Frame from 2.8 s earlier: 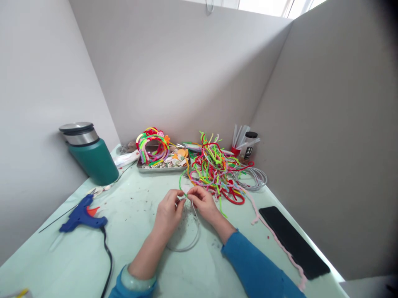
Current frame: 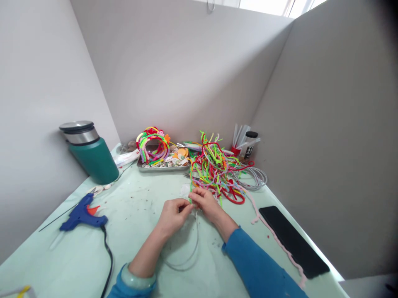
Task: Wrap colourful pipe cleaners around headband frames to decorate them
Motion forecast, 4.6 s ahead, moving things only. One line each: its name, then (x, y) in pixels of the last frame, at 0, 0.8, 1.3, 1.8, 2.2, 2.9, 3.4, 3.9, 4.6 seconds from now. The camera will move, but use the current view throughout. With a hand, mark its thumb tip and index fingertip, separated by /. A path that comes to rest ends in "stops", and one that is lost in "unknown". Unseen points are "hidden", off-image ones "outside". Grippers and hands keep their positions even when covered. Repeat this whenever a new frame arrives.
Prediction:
thin white headband frame: (196, 247) (199, 245) (193, 239) (194, 242) (196, 249) (194, 245) (192, 239) (193, 243) (196, 230)
green pipe cleaner: (192, 187) (194, 187) (192, 191) (191, 193) (190, 190) (184, 183) (184, 179) (184, 180) (188, 180)
left hand: (192, 205)/(192, 213) (188, 200)/(190, 198) (183, 196)/(184, 202) (183, 202)/(187, 203) (185, 204)/(189, 207) (187, 198)/(186, 208) (187, 194)/(186, 203) (188, 194)/(185, 200) (184, 193)/(187, 191)
right hand: (190, 194)/(193, 199) (190, 193)/(193, 196) (188, 197)/(191, 198) (188, 197)/(191, 199) (186, 197)/(190, 199) (188, 195)/(188, 198) (189, 196)/(187, 194) (189, 196)/(187, 195) (189, 193)/(189, 192)

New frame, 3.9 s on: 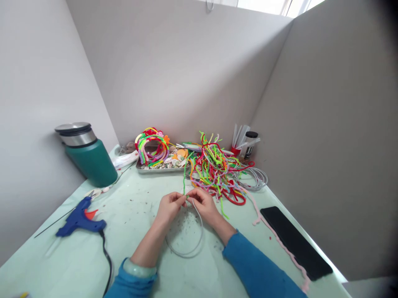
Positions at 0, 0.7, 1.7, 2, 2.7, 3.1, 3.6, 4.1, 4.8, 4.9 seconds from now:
thin white headband frame: (195, 248) (198, 234) (196, 242) (191, 241) (189, 238) (195, 244) (194, 245) (192, 244) (193, 255) (193, 256)
green pipe cleaner: (185, 182) (188, 183) (191, 189) (190, 192) (193, 191) (170, 189) (180, 181) (178, 183) stops
left hand: (189, 196)/(186, 203) (185, 196)/(188, 194) (189, 195)/(190, 193) (190, 195)/(190, 193) (189, 198)/(190, 201) (189, 201)/(189, 208) (189, 200)/(189, 206) (190, 196)/(188, 206) stops
right hand: (190, 198)/(187, 198) (190, 195)/(190, 194) (194, 189)/(190, 197) (194, 190)/(195, 196) (191, 194)/(193, 199) (189, 198)/(188, 200) stops

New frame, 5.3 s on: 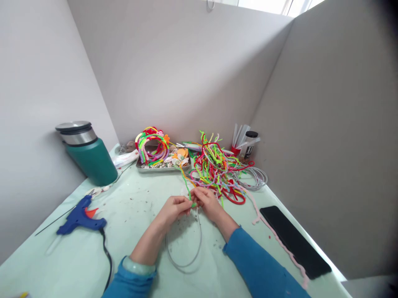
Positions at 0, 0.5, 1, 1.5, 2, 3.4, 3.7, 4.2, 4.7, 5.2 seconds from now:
thin white headband frame: (190, 263) (195, 260) (198, 244) (196, 243) (189, 239) (195, 251) (196, 253) (200, 244) (192, 242) (192, 242)
green pipe cleaner: (188, 187) (195, 190) (198, 191) (200, 193) (200, 192) (193, 195) (193, 196) (195, 192) (195, 190) (199, 192)
left hand: (195, 201)/(190, 210) (195, 198)/(191, 198) (188, 194)/(188, 194) (189, 194)/(187, 198) (188, 193)/(186, 199) (190, 202)/(187, 212) (191, 201)/(190, 202) (190, 197)/(189, 196) (189, 194)/(187, 199) (190, 194)/(188, 199)
right hand: (194, 191)/(189, 196) (192, 192)/(196, 198) (193, 193)/(194, 194) (188, 199)/(192, 200) (189, 198)/(190, 200) (192, 192)/(192, 195) (192, 191)/(195, 197) (193, 193)/(196, 198) stops

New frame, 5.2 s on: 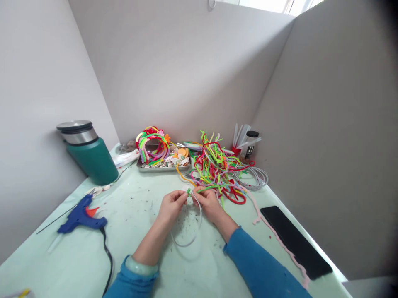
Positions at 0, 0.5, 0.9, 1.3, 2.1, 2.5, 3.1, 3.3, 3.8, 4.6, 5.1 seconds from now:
thin white headband frame: (192, 241) (196, 242) (196, 245) (195, 244) (192, 246) (197, 259) (199, 242) (198, 242) (198, 240) (196, 241) (194, 245)
green pipe cleaner: (200, 191) (200, 190) (196, 189) (190, 184) (187, 184) (194, 195) (193, 192) (195, 192) (195, 193) (194, 188) (188, 184)
left hand: (191, 193)/(189, 199) (189, 199)/(190, 206) (192, 203)/(192, 209) (190, 197)/(187, 208) (186, 197)/(186, 206) (193, 201)/(192, 201) (189, 197)/(188, 195) (188, 196)/(186, 197) (188, 200)/(190, 198) (189, 198)/(190, 204) (190, 196)/(187, 203)

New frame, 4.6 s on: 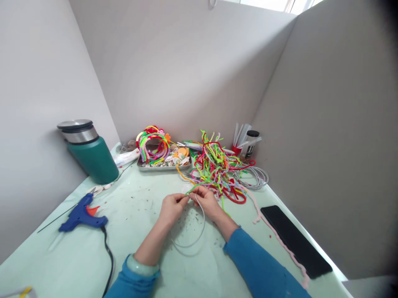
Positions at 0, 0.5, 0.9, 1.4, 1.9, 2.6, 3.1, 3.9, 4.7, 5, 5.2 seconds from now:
thin white headband frame: (197, 240) (194, 244) (192, 245) (194, 252) (196, 260) (198, 240) (198, 238) (198, 236) (197, 244) stops
green pipe cleaner: (195, 188) (188, 184) (186, 184) (189, 186) (196, 196) (199, 192) (200, 192) (197, 188) (187, 186) stops
left hand: (189, 197)/(190, 203) (191, 195)/(188, 202) (190, 197)/(187, 203) (190, 195)/(186, 202) (195, 199)/(189, 207) (186, 193)/(185, 194) (189, 194)/(189, 193) (188, 196)/(191, 197) (189, 194)/(187, 202) (189, 194)/(185, 200) (187, 192)/(185, 195)

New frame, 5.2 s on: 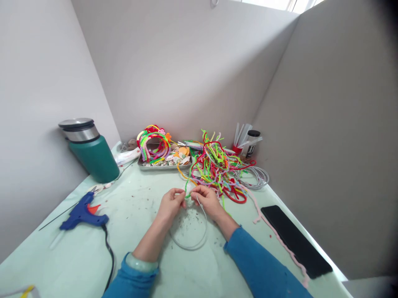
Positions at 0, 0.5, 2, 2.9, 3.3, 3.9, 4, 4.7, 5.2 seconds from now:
thin white headband frame: (198, 245) (199, 239) (197, 234) (196, 233) (196, 232) (197, 236) (198, 237) (197, 244) (199, 248)
green pipe cleaner: (186, 187) (190, 193) (190, 191) (199, 189) (199, 190) (193, 184) (188, 184) (181, 184) (184, 186)
left hand: (188, 191)/(185, 194) (188, 193)/(189, 197) (187, 193)/(188, 194) (187, 196)/(191, 198) (188, 197)/(190, 207) (188, 196)/(189, 201) stops

